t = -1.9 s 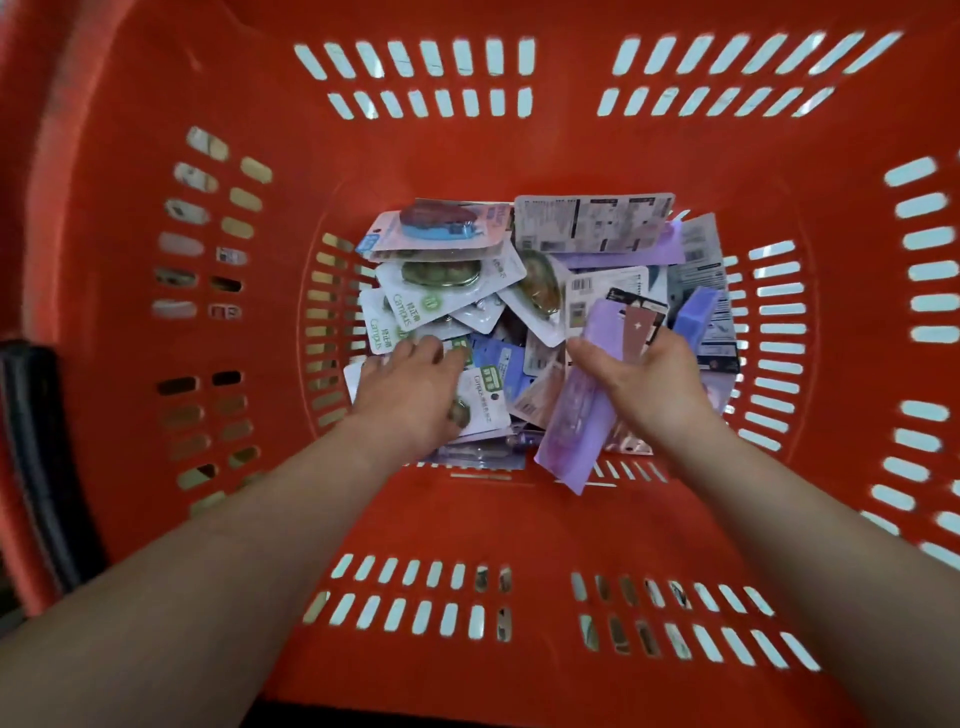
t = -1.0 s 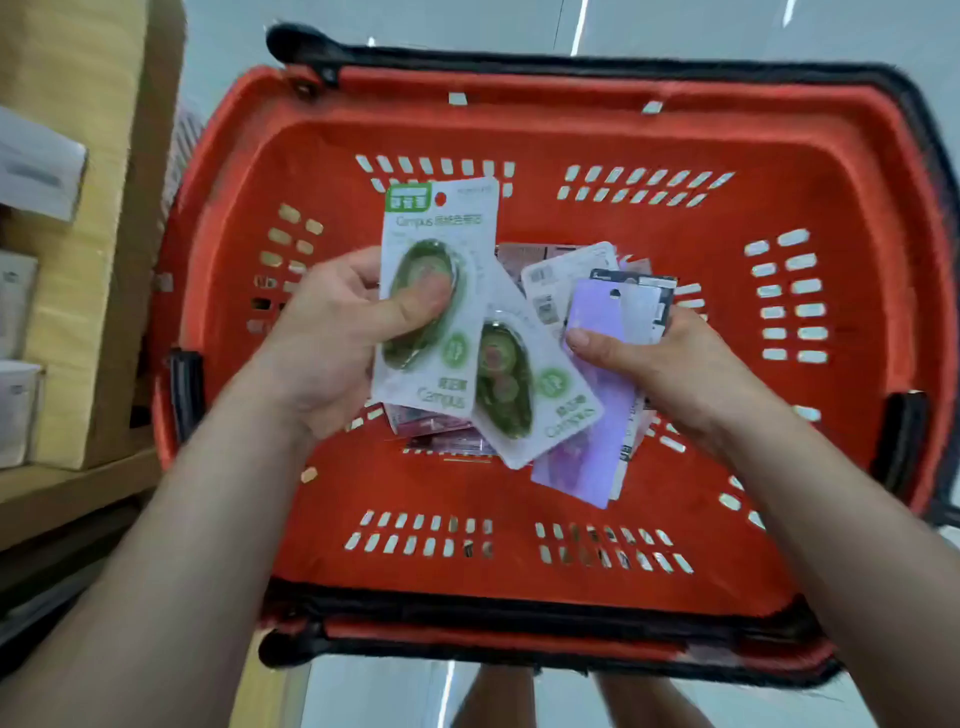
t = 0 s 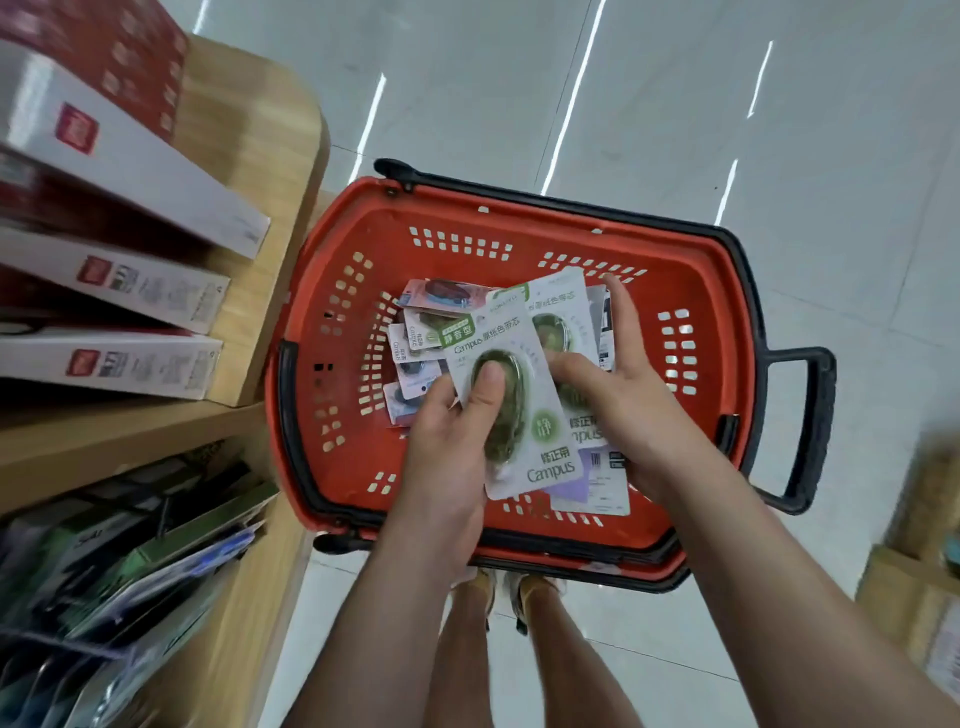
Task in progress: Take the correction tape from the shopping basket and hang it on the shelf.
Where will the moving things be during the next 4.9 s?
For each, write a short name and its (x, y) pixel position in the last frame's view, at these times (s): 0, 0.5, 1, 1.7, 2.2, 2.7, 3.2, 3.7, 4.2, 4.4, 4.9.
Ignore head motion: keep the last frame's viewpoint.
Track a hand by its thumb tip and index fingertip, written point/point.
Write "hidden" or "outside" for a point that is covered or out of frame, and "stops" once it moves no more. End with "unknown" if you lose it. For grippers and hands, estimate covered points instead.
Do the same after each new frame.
green Campus correction tape pack: (507, 398) (531, 505) hidden hidden hidden hidden hidden hidden hidden hidden hidden
green Campus correction tape pack: (567, 357) (623, 381) hidden hidden hidden hidden hidden hidden hidden hidden hidden
purple MONO AIR correction tape pack: (571, 477) (642, 581) hidden hidden hidden hidden hidden hidden hidden hidden hidden
purple MONO AIR correction tape pack: (605, 465) (711, 571) hidden hidden hidden hidden hidden hidden hidden hidden hidden
left hand: (503, 370)/(511, 353) (509, 391)/(524, 377) unknown
right hand: (541, 351)/(604, 264) (597, 365)/(562, 301) unknown

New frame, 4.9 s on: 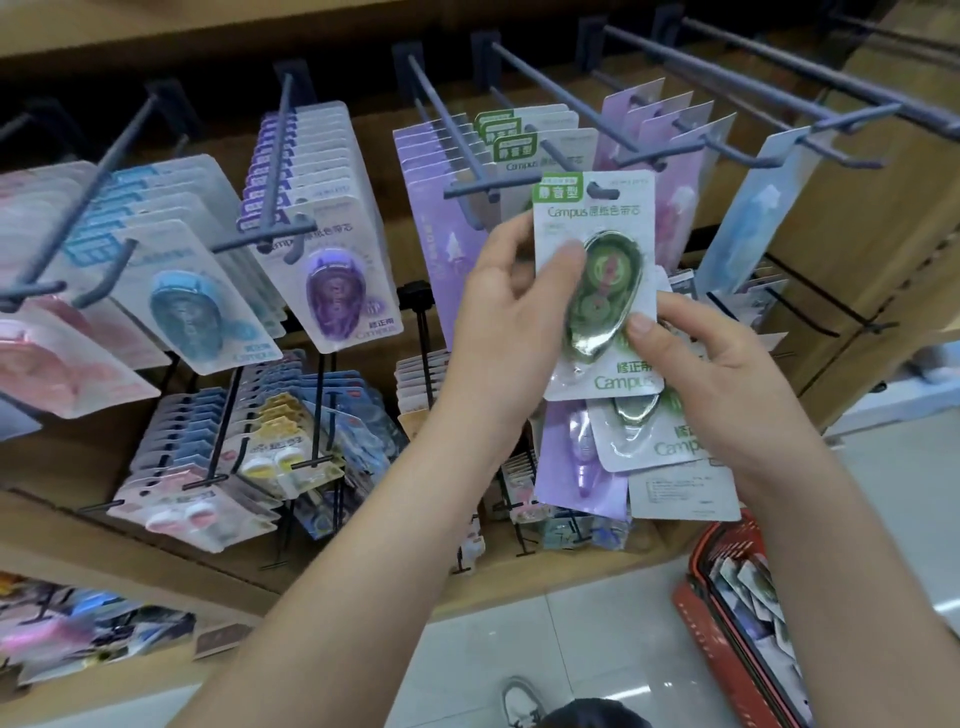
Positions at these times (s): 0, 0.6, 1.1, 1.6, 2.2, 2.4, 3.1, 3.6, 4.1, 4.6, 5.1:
green Campus correction tape pack: (595, 285) (549, 228) (538, 210) stops
green Campus correction tape pack: (645, 398) (706, 383) (635, 401) (625, 404) (542, 438) (531, 438) (542, 448) (559, 379) (546, 402) (522, 398) (506, 389)
purple MONO AIR correction tape pack: (579, 450) (618, 424) (556, 424) (520, 402) (496, 365) (488, 351) (485, 356) (463, 308) (459, 258) stops
purple MONO AIR correction tape pack: (682, 488) (728, 511) (637, 524) (641, 525) (599, 535) (586, 526) (615, 537) (602, 499) (618, 503) (583, 489) (583, 472)
pink Campus correction tape pack: hidden (644, 274) hidden hidden hidden hidden hidden (559, 273) (525, 283) (573, 287) (607, 308)
left hand: (578, 251)/(571, 216) (537, 292)/(514, 223) (595, 417)/(617, 355) (511, 403)/(494, 336) (493, 402)/(472, 346) (468, 327)/(457, 289) (457, 218)/(474, 223) (476, 331)/(439, 253) (450, 309)/(425, 250) (576, 431)/(529, 351) (531, 434)/(507, 383)
right hand: (627, 319)/(599, 307) (683, 359)/(730, 284) (632, 383)/(627, 342) (615, 380)/(714, 283) (522, 390)/(498, 358) (515, 376)/(488, 348) (514, 403)/(489, 371) (563, 348)/(552, 331) (573, 371)/(626, 264) (556, 363)/(566, 327) (554, 375)/(563, 335)

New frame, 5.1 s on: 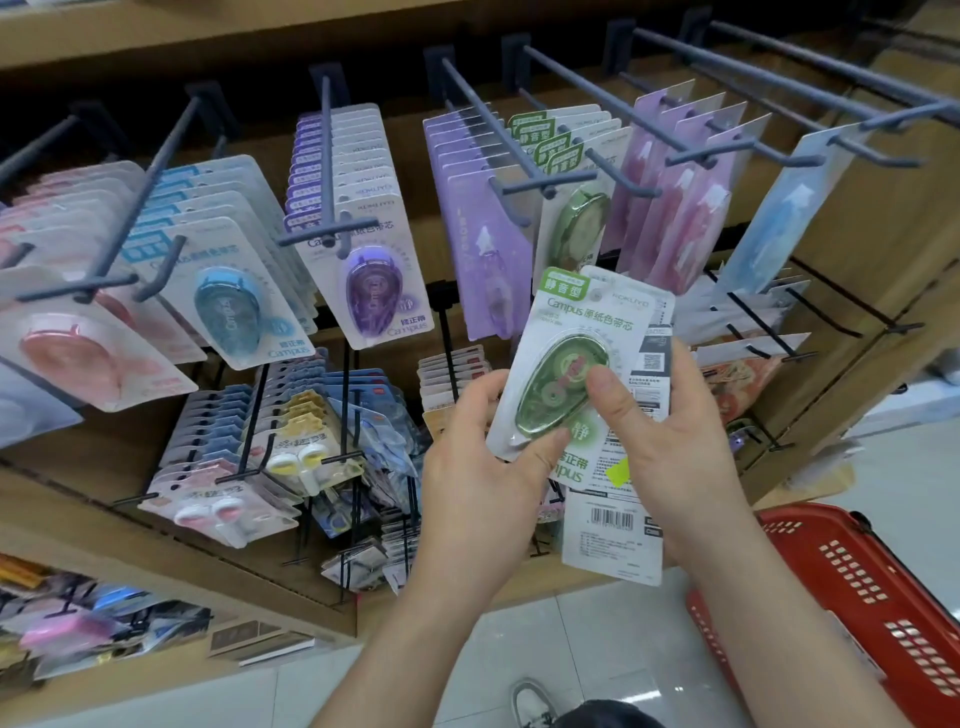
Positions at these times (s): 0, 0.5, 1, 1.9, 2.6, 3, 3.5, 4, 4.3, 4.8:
green Campus correction tape pack: (567, 378) (600, 366) (637, 320) (589, 241) stops
purple MONO AIR correction tape pack: (624, 465) (688, 437) (708, 432) (740, 431) (669, 431) (660, 347) (646, 394) (600, 422) (546, 368) (534, 336)
pink Campus correction tape pack: (648, 303) (695, 279) (745, 273) (735, 302) (723, 289) (676, 323) (606, 355) (624, 361) (612, 382) (592, 394)
left hand: (568, 428)/(546, 377) (584, 375)/(589, 361) (625, 342)/(619, 318) (578, 249)/(575, 266) (653, 495)/(635, 454) (589, 435)/(592, 445) (566, 345)/(572, 309) (584, 339)/(597, 328) (529, 277)/(540, 273) (503, 221)/(516, 221)
right hand: (595, 369)/(602, 330) (665, 354)/(658, 333) (677, 361)/(668, 348) (730, 348)/(756, 307) (715, 327)/(696, 306) (658, 361)/(626, 350) (683, 383)/(624, 408) (608, 398)/(623, 455) (559, 447)/(549, 416) (554, 406)/(538, 395)

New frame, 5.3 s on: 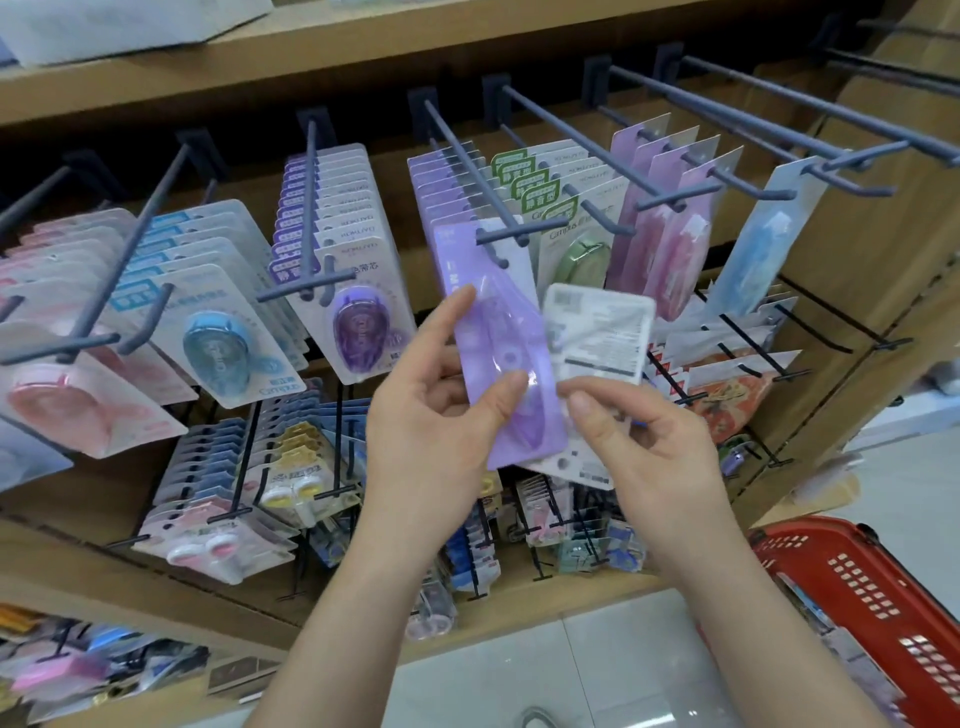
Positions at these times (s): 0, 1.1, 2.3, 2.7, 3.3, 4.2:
purple MONO AIR correction tape pack: (502, 342) (480, 299) stops
pink Campus correction tape pack: (591, 383) (560, 445) (219, 604) (18, 561) (31, 456) (62, 385)
left hand: (516, 373)/(477, 286) (517, 434)/(542, 401) (174, 509)/(184, 472) outside outside (18, 447)/(17, 395)
right hand: (565, 397)/(556, 387) (608, 397)/(586, 352) (168, 450)/(187, 470) (22, 571)/(5, 547) (93, 505)/(91, 547) (290, 507)/(250, 511)

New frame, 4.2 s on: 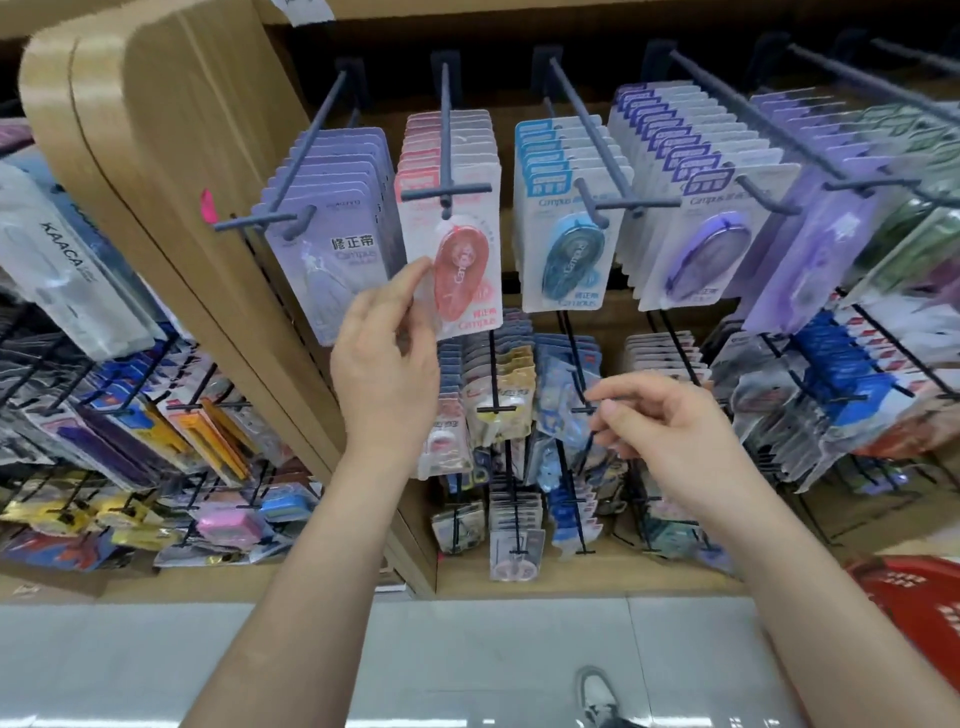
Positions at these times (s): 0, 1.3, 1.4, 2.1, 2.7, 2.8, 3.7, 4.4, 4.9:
blue Campus correction tape pack: hidden hidden hidden hidden (906, 682) (916, 690) outside outside outside
left hand: (412, 302)/(418, 257) outside outside (915, 639)/(871, 608) (903, 682)/(896, 668) (898, 691)/(900, 674) outside outside (897, 708)/(920, 694)
right hand: (603, 406)/(582, 401) outside outside (946, 699)/(939, 710) (917, 676)/(919, 692) (927, 689)/(941, 709) outside outside outside

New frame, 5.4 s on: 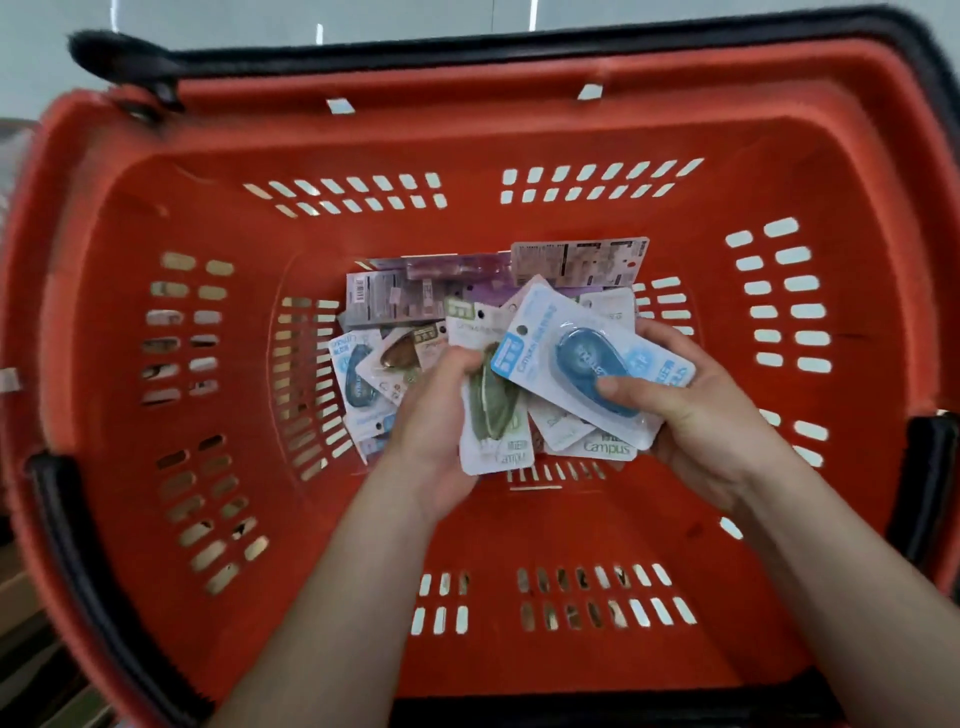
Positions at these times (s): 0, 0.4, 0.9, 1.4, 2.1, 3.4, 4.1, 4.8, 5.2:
blue Campus correction tape pack: (591, 365) (628, 401) hidden hidden hidden hidden hidden hidden hidden
green Campus correction tape pack: (492, 393) (464, 395) hidden hidden hidden hidden hidden hidden hidden
left hand: (499, 356)/(526, 360) (479, 350)/(505, 347) unknown
right hand: (598, 393)/(605, 324) (690, 472)/(613, 371) unknown

